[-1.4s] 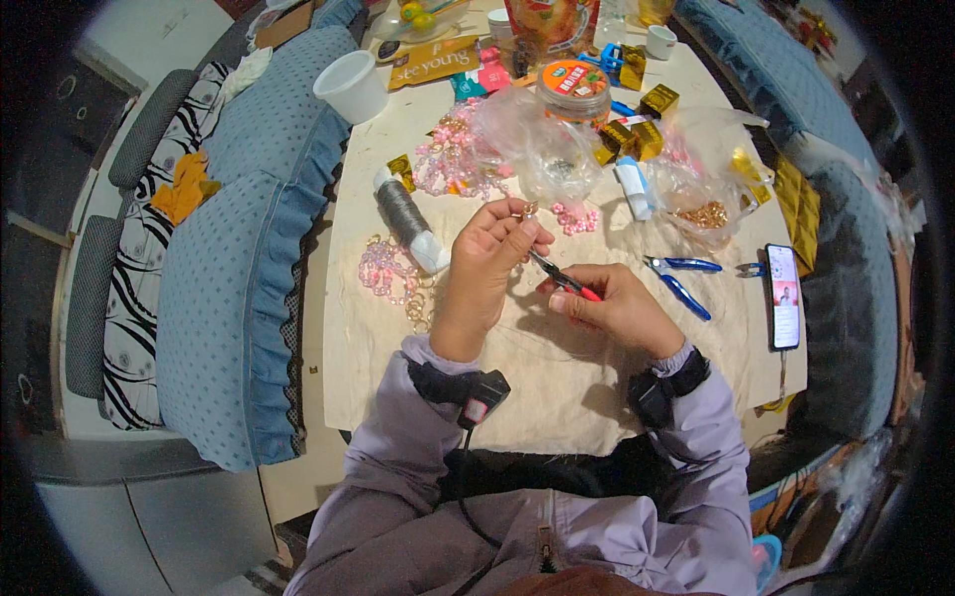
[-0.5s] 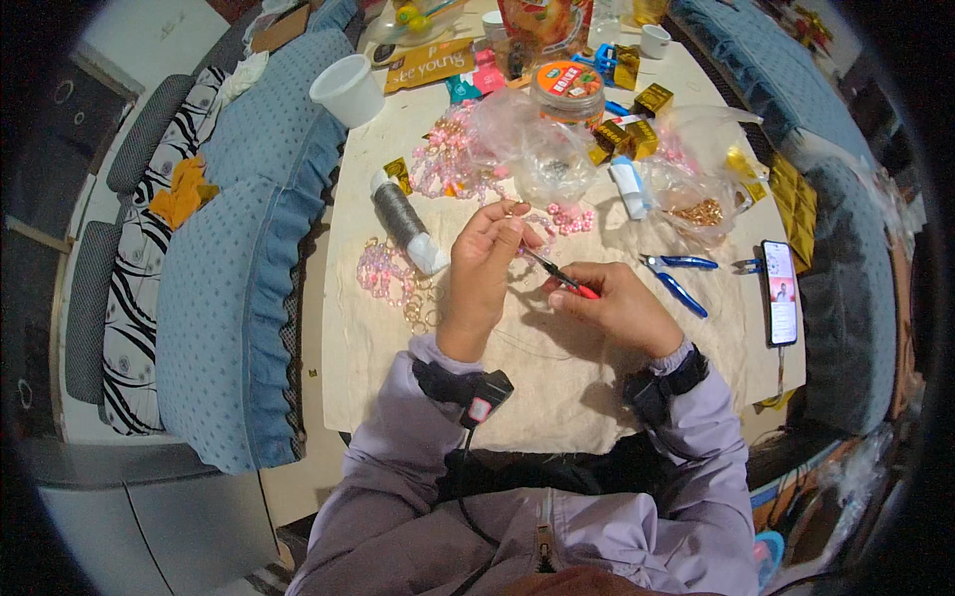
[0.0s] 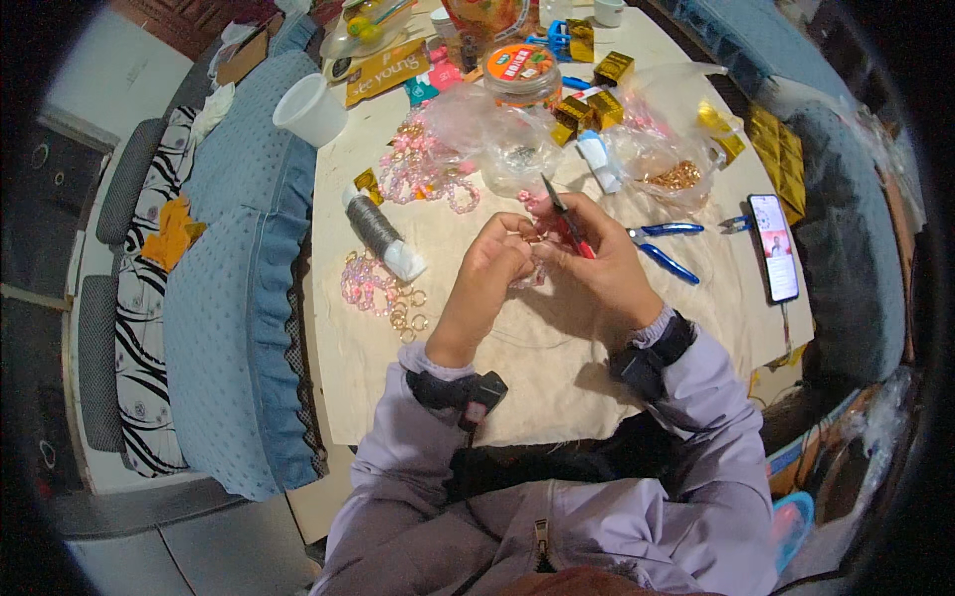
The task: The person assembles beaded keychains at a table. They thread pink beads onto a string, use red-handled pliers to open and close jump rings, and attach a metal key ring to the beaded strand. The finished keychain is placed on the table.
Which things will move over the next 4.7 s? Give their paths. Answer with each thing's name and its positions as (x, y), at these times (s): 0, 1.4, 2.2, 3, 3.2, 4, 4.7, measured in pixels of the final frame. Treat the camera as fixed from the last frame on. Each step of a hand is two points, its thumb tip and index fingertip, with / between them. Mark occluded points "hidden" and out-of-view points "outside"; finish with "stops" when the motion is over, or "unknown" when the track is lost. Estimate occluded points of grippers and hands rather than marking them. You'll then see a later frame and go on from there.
red-handled pliers: (571, 226) (596, 202) (594, 202) (584, 202) (583, 201) (565, 240) (565, 246)
pink and purple beaded keychain with metal ring: (537, 253) (536, 260) (535, 270) (538, 268) (508, 231) (495, 183) (495, 187)
left hand: (525, 244)/(533, 229) (532, 239)/(548, 243) (531, 240)/(547, 240) (530, 226)/(548, 238) (503, 197)/(518, 205) (504, 161)/(501, 161) (512, 166)/(509, 164)
right hand: (540, 248)/(541, 205) (557, 219)/(564, 196) (558, 216)/(562, 197) (551, 216)/(549, 192) (556, 212)/(546, 197) (539, 256)/(531, 228) (543, 262)/(526, 264)

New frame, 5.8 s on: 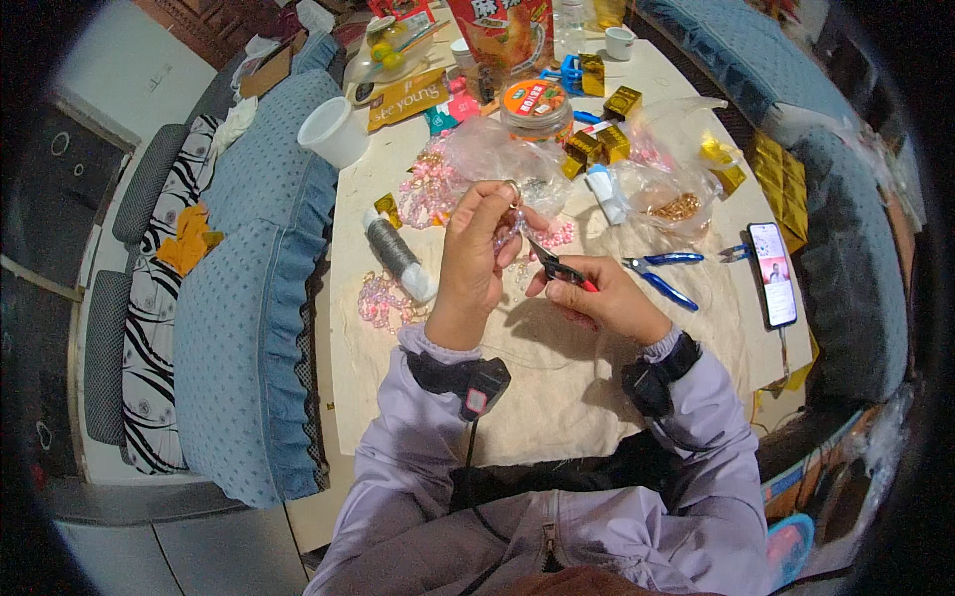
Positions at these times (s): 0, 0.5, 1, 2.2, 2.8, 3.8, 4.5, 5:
red-handled pliers: (566, 274) (565, 271) (564, 275) (596, 235) (600, 232) (615, 228) stops
pink and purple beaded keychain with metal ring: (509, 226) (512, 220) (510, 221) (563, 237) (555, 252) (552, 247) (559, 246) (559, 250)
left hand: (502, 186)/(514, 193) (499, 183)/(507, 186) (500, 189)/(505, 189) (560, 220)/(554, 232) (546, 210)/(539, 222) (536, 201)/(547, 214) (557, 219)/(555, 214) (558, 222)/(558, 218)
right hand: (544, 288)/(532, 293) (545, 287)/(532, 292) (545, 292)/(533, 299) (562, 248)/(568, 238) (564, 249)/(567, 239) (579, 248)/(590, 224) stops

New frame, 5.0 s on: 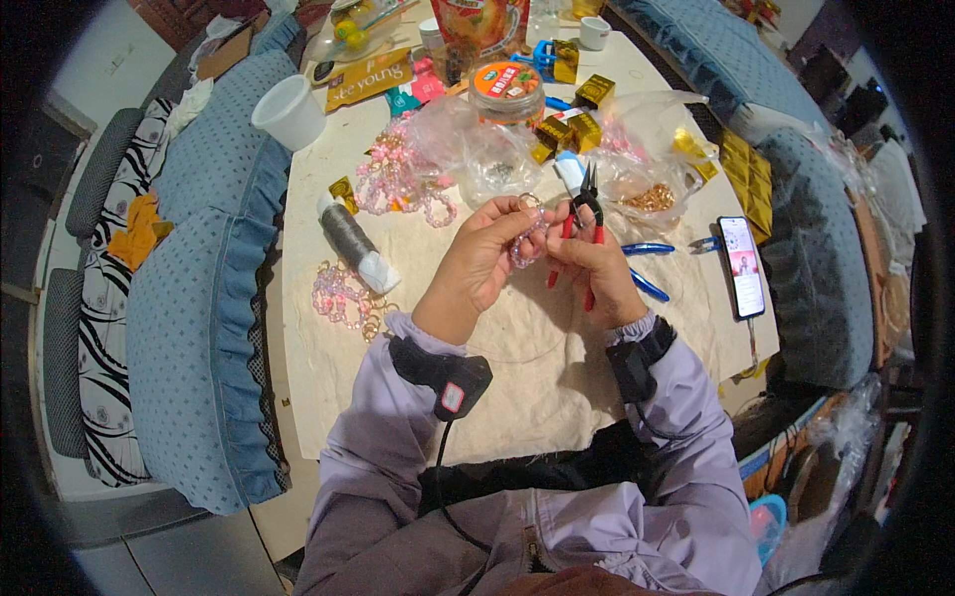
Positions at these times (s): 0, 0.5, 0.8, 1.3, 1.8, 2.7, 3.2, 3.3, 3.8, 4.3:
pink and purple beaded keychain with metal ring: (528, 238) (537, 250) (540, 256) (539, 255) (534, 250) (534, 240) (543, 252) (536, 252) stops
left hand: (528, 210)/(527, 205) (543, 222)/(534, 214) (547, 229)/(535, 216) (547, 222)/(539, 218) (541, 215)/(532, 212) (550, 230)/(545, 221) stops
right hand: (552, 236)/(555, 216) (566, 222)/(569, 202) (564, 217)/(564, 206) (559, 222)/(558, 206) (556, 228)/(554, 210) (556, 235)/(548, 212) (561, 220)/(557, 201) (561, 223)/(556, 203) (551, 232)/(551, 201) (561, 217)/(568, 197)

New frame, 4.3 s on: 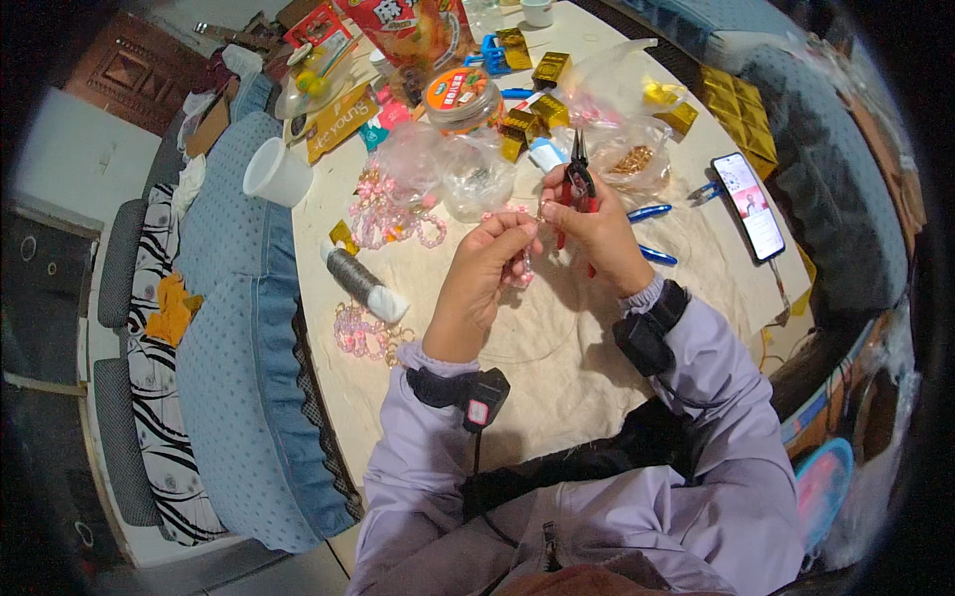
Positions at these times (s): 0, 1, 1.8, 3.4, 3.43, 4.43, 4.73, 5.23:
red-handled pliers: (579, 188) (579, 191) (578, 190) (550, 214) (544, 219) (542, 236) (538, 237) (535, 240)
pink and purple beaded keychain with metal ring: (522, 253) (534, 245) (528, 240) (499, 221) (499, 222) (503, 230) stops
left hand: (526, 222)/(530, 223) (543, 232)/(533, 218) (544, 238)/(537, 228) (496, 202)/(501, 201) (492, 200)/(497, 199) (491, 202)/(504, 198) (482, 202)/(496, 198) (476, 201)/(489, 197)
right hand: (542, 207)/(546, 185) (544, 203)/(548, 187) (544, 204)/(546, 187) (535, 210)/(520, 216) (530, 220)/(513, 227) (514, 246)/(529, 221) (512, 255)/(524, 223) (509, 260)/(522, 226)

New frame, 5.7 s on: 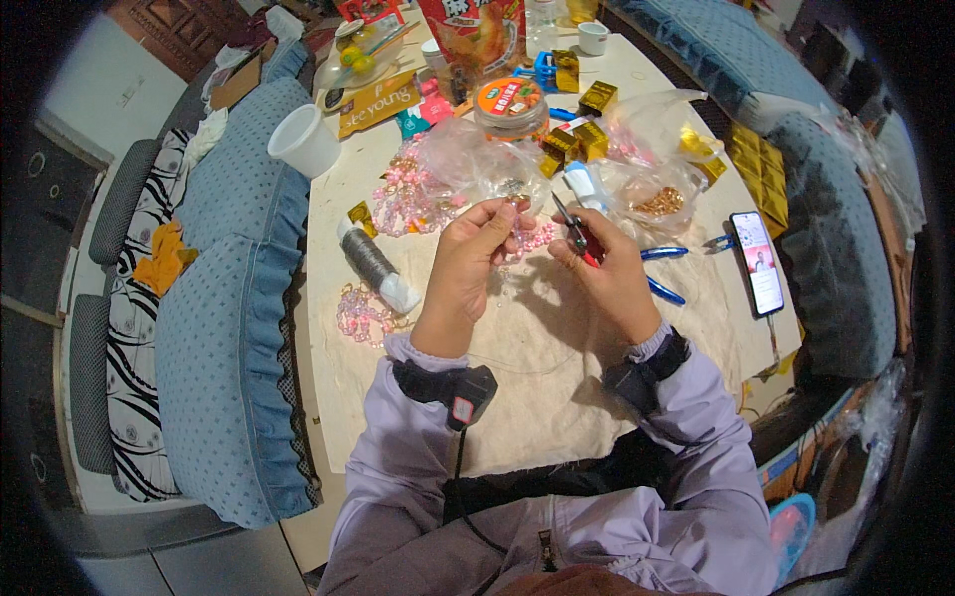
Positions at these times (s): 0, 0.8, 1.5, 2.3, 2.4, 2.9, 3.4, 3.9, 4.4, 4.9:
red-handled pliers: (580, 238) (564, 249) (546, 277) (539, 287) (539, 285) (540, 282) (542, 282) (554, 269) (571, 292) (581, 311)
pink and purple beaded keychain with metal ring: (515, 235) (498, 273) (484, 272) (487, 276) (486, 274) (491, 277) (489, 280) (490, 275) (500, 271) (517, 279)
left hand: (507, 207)/(522, 202) (494, 250)/(501, 229) (487, 253)/(498, 234) (487, 259)/(492, 249) (488, 259)/(492, 248) (489, 259)/(493, 248) (488, 260)/(491, 246) (482, 252)/(480, 238) (495, 247)/(498, 232) (515, 265)/(513, 238)
right hand: (546, 252)/(563, 219) (542, 262)/(549, 228) (534, 297)/(536, 266) (517, 300)/(532, 308) (518, 299)/(532, 307) (521, 298)/(530, 289) (523, 300)/(538, 286) (536, 288)/(546, 254) (557, 303)/(567, 262) (536, 280)/(539, 261)

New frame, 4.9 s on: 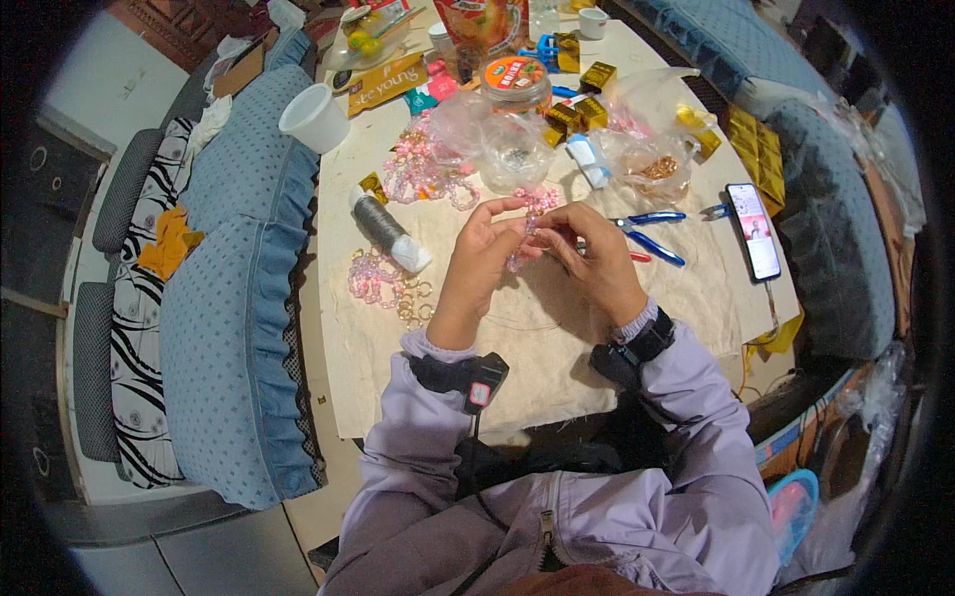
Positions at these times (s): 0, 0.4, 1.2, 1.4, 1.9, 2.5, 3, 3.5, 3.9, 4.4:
pink and purple beaded keychain with metal ring: (524, 238) (530, 244) (531, 261) (527, 261) (521, 257) (528, 263) (530, 268) (532, 270) (532, 272) (528, 280)
blue-handled wire cutters: (645, 229) (645, 229) (645, 229) (645, 229) (656, 227) (579, 253) stops
left hand: (522, 225)/(519, 202) (525, 227)/(527, 204) (533, 237)/(532, 241) (529, 230)/(528, 236) (515, 220)/(522, 228) (520, 224)/(527, 233) (527, 227)/(532, 234) (531, 227)/(536, 236) (533, 225)/(538, 236) (541, 232)/(544, 241)
right hand: (542, 239)/(544, 220) (551, 235)/(558, 224) (581, 222)/(591, 210) (646, 241)/(650, 200) (671, 247)/(670, 206) (588, 272)/(585, 231) stops

